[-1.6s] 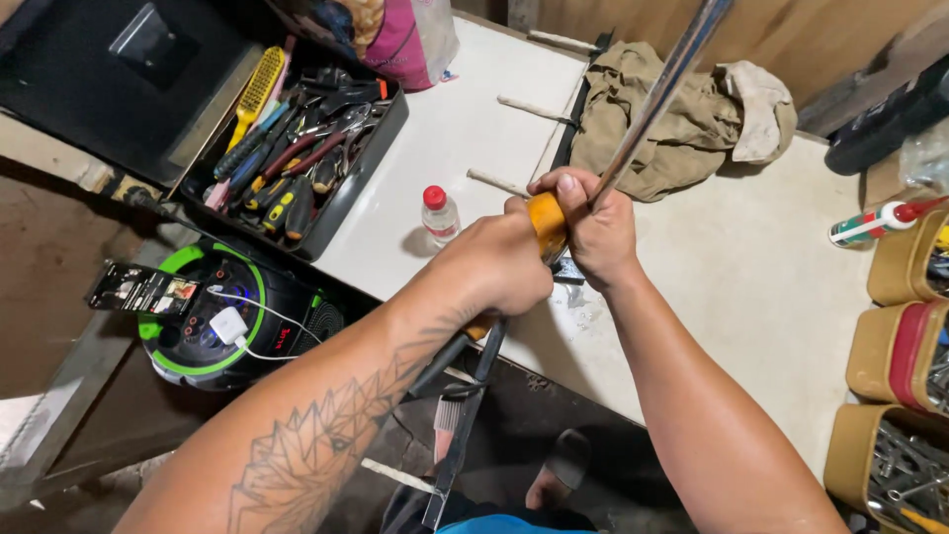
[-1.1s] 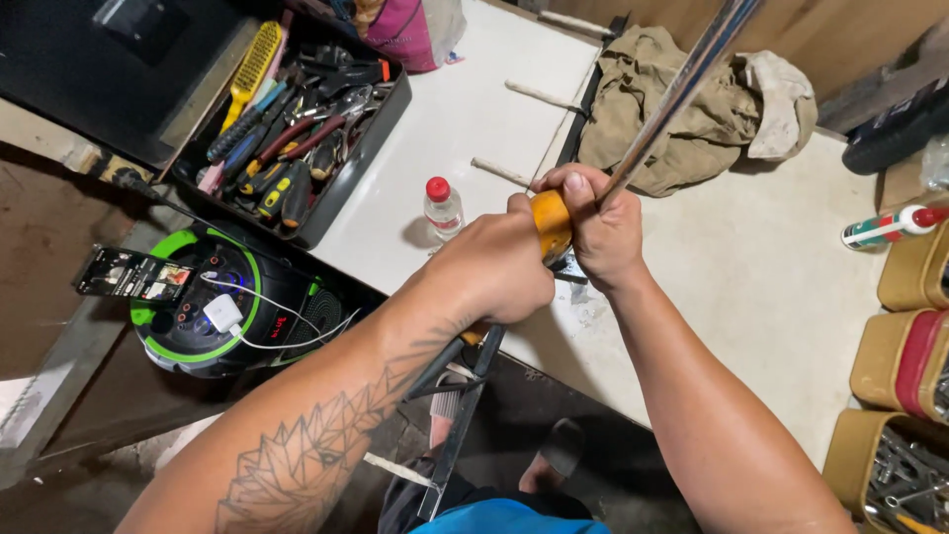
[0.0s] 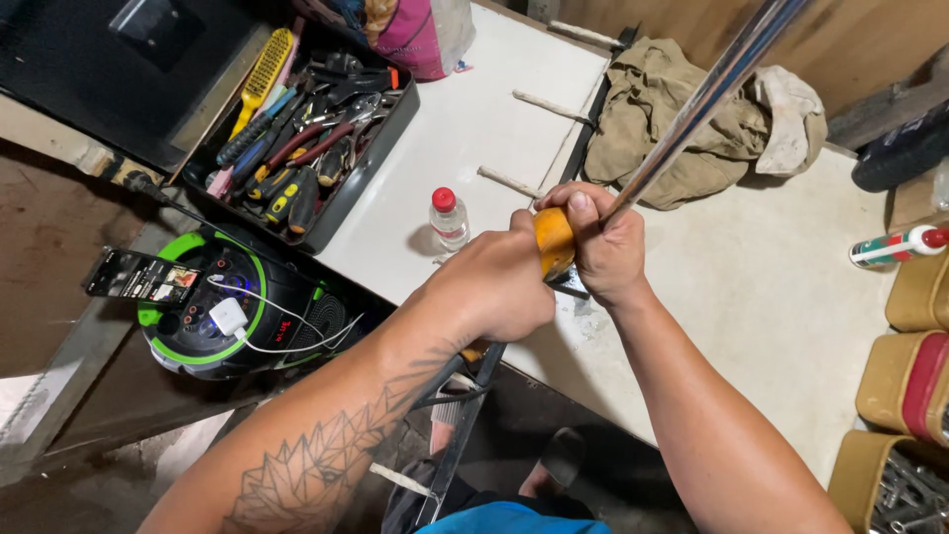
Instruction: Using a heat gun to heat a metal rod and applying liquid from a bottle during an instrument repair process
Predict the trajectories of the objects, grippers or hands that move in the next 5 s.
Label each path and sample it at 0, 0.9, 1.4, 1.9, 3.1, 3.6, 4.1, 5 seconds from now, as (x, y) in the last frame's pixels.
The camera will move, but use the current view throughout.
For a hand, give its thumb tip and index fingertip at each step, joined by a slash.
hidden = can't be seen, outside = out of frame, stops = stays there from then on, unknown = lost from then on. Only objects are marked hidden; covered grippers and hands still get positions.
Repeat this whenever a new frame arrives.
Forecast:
orange power tool: (549, 246) (549, 248) (550, 248) (547, 249) (553, 247) (553, 251) (542, 266) (534, 268)
long chrome rod: (691, 108) (689, 107) (694, 108) (693, 107) (706, 97) (692, 97) (695, 85) (675, 108)
small clear bottle with red cap: (448, 220) (448, 220) (448, 220) (448, 220) (448, 220) (448, 220) (453, 217) (447, 251)
left hand: (534, 301)/(517, 244) (533, 300)/(517, 246) (533, 302)/(516, 243) (535, 303)/(518, 251) (547, 307)/(523, 247) (571, 295)/(532, 247) (475, 254)/(437, 190) (456, 255)/(467, 239)

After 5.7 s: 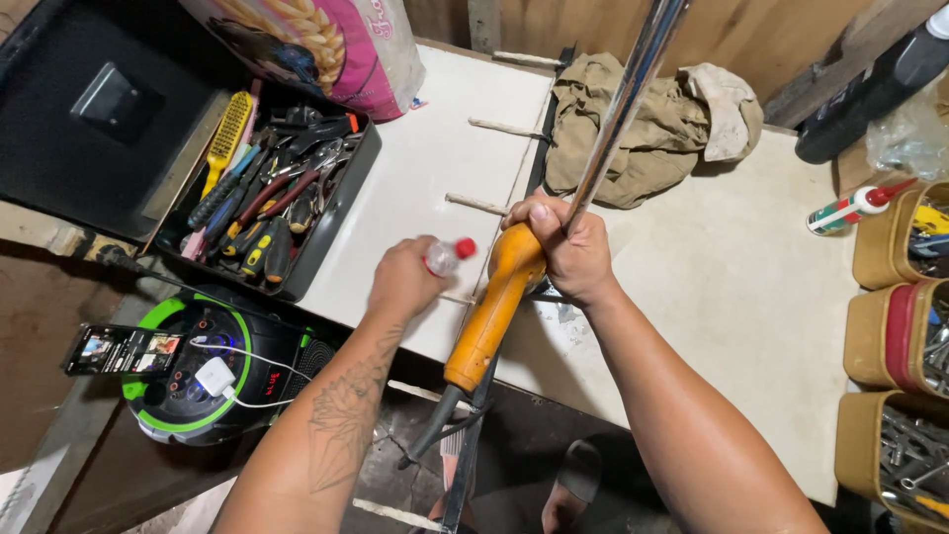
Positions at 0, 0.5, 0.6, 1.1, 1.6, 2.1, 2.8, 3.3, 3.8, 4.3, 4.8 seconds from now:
orange power tool: (509, 277) (508, 276) (505, 276) (507, 260) (515, 257) stops
long chrome rod: (617, 113) (612, 114) (598, 111) (573, 120) (600, 135) (618, 130) (626, 121) (618, 122) (619, 123) (621, 120) (626, 117)
small clear bottle with red cap: (439, 260) (417, 241) stops
left hand: (446, 285)/(441, 248) (440, 260)/(409, 221) (408, 264)/(382, 233) (518, 312)/(483, 271) (501, 300)/(485, 265) (499, 298)/(487, 267) (495, 296)/(485, 266) stops

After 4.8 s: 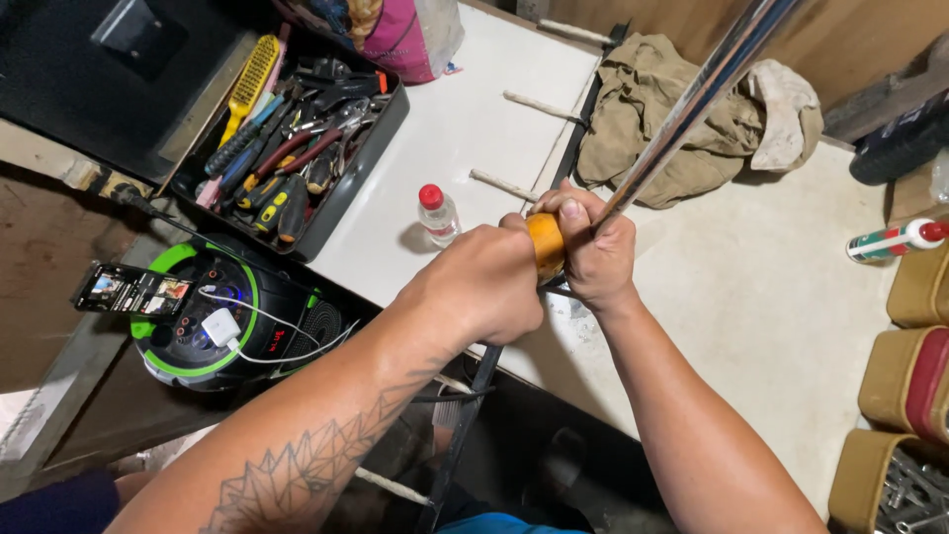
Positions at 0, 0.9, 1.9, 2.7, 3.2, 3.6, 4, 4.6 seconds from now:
long chrome rod: (685, 111) (680, 111) (664, 111) (663, 112) (665, 111) (666, 112) (663, 107) (664, 100)

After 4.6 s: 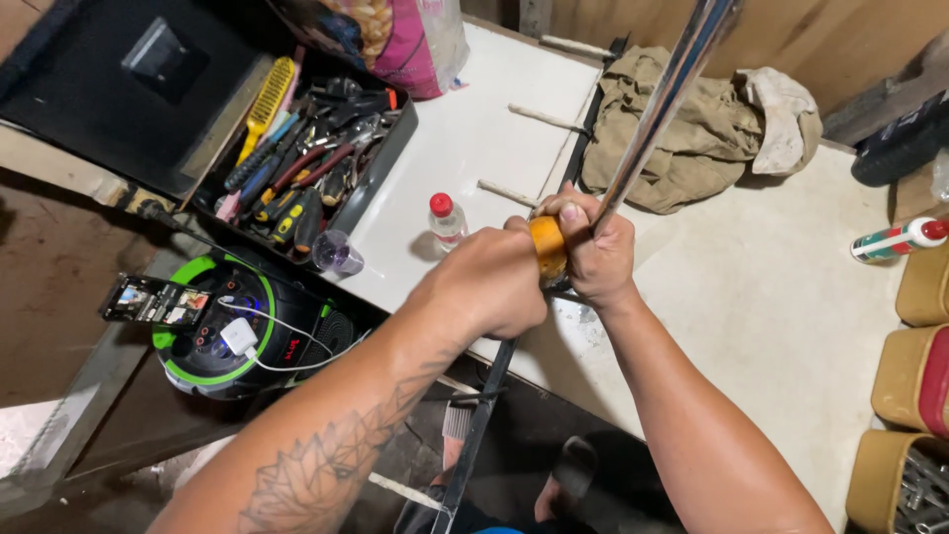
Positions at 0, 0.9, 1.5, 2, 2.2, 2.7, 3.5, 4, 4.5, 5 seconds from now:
orange power tool: (544, 254) (547, 280) (542, 281) (530, 280) (531, 279) (535, 278) (529, 279) (534, 263) (542, 261) (548, 260)
long chrome rod: (657, 113) (729, 116) (679, 150) (644, 156) (642, 152) (663, 146) (649, 136) (608, 130) (614, 158) (629, 150)
small clear bottle with red cap: (446, 224) (446, 224) (446, 254) (454, 262) (455, 261) (461, 256) (441, 226) stops
left hand: (522, 299)/(509, 261) (429, 276)/(392, 214) (445, 272)/(449, 240) (464, 256)/(472, 249) (461, 254)/(469, 249) (463, 270)/(474, 245) (400, 257)/(395, 245) (551, 302)/(511, 255) (536, 299)/(510, 255) (538, 296)/(516, 260)

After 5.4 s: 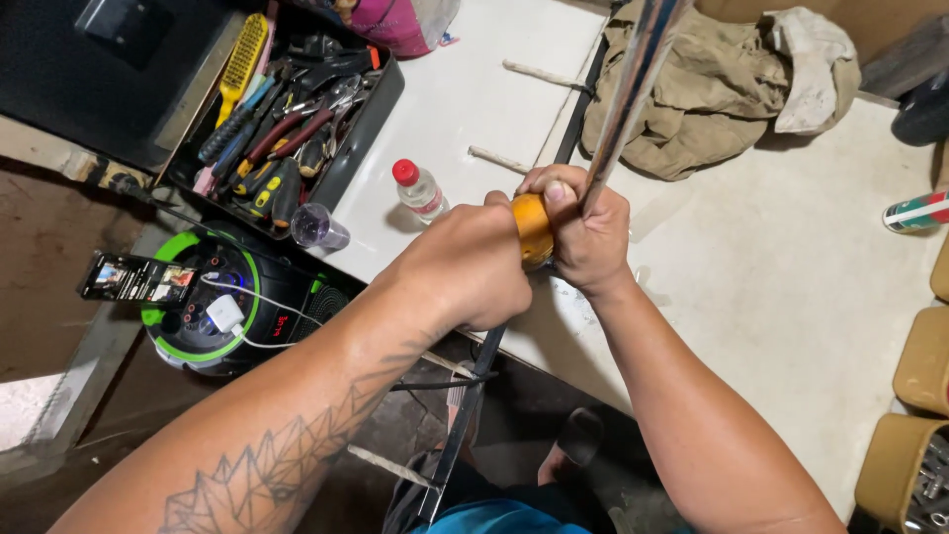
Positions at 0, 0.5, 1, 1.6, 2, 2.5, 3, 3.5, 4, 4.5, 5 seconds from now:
long chrome rod: (624, 104) (633, 102) (660, 101) (647, 100) (658, 96) (654, 98) (651, 98) (645, 104) (650, 103) (662, 97) (668, 93)

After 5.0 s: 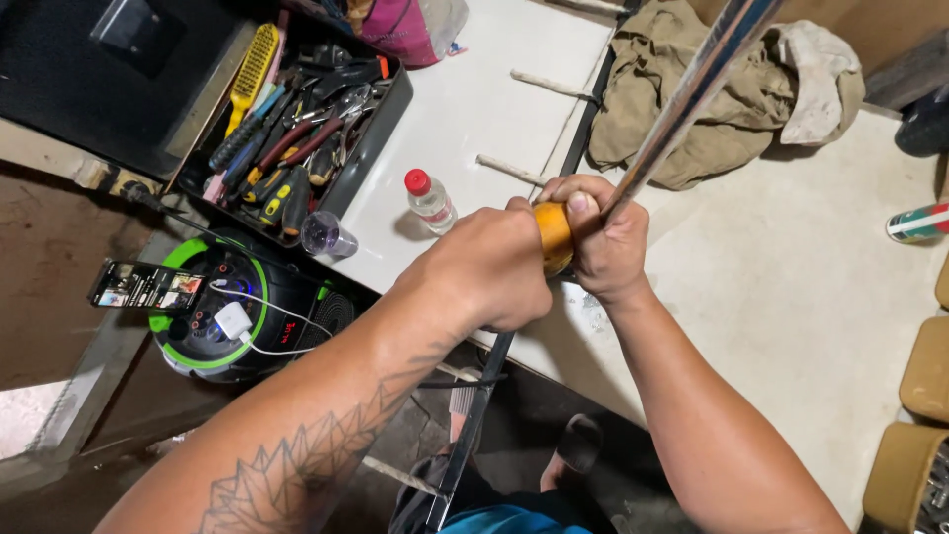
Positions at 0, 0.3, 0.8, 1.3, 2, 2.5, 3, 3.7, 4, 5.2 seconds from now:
orange power tool: (549, 242) (548, 242) (548, 243) (557, 239) (550, 242) (554, 243) (534, 264) (544, 264) (544, 253) (528, 266)
long chrome rod: (679, 107) (675, 108) (671, 110) (698, 108) (681, 113) (696, 93) (690, 87) (700, 100) (685, 103) (656, 119)
small clear bottle with red cap: (430, 203) (430, 203) (430, 203) (430, 203) (430, 203) (430, 203) (430, 203) (439, 198) (436, 233) (450, 239)
left hand: (528, 281)/(515, 245) (523, 286)/(513, 244) (526, 286)/(510, 246) (539, 279)/(530, 240) (527, 289)/(514, 245) (552, 280)/(538, 233) (406, 173)/(385, 133) (459, 222)/(440, 187) (450, 260)/(456, 216) (467, 232)/(484, 223)
right hand: (574, 192)/(554, 196) (574, 193)/(553, 200) (574, 192)/(554, 196) (588, 180)/(564, 189) (578, 189)/(558, 195) (584, 181)/(563, 189) (574, 183)/(554, 196) (582, 181)/(561, 194) (582, 173)/(561, 188) (563, 188)/(543, 201)

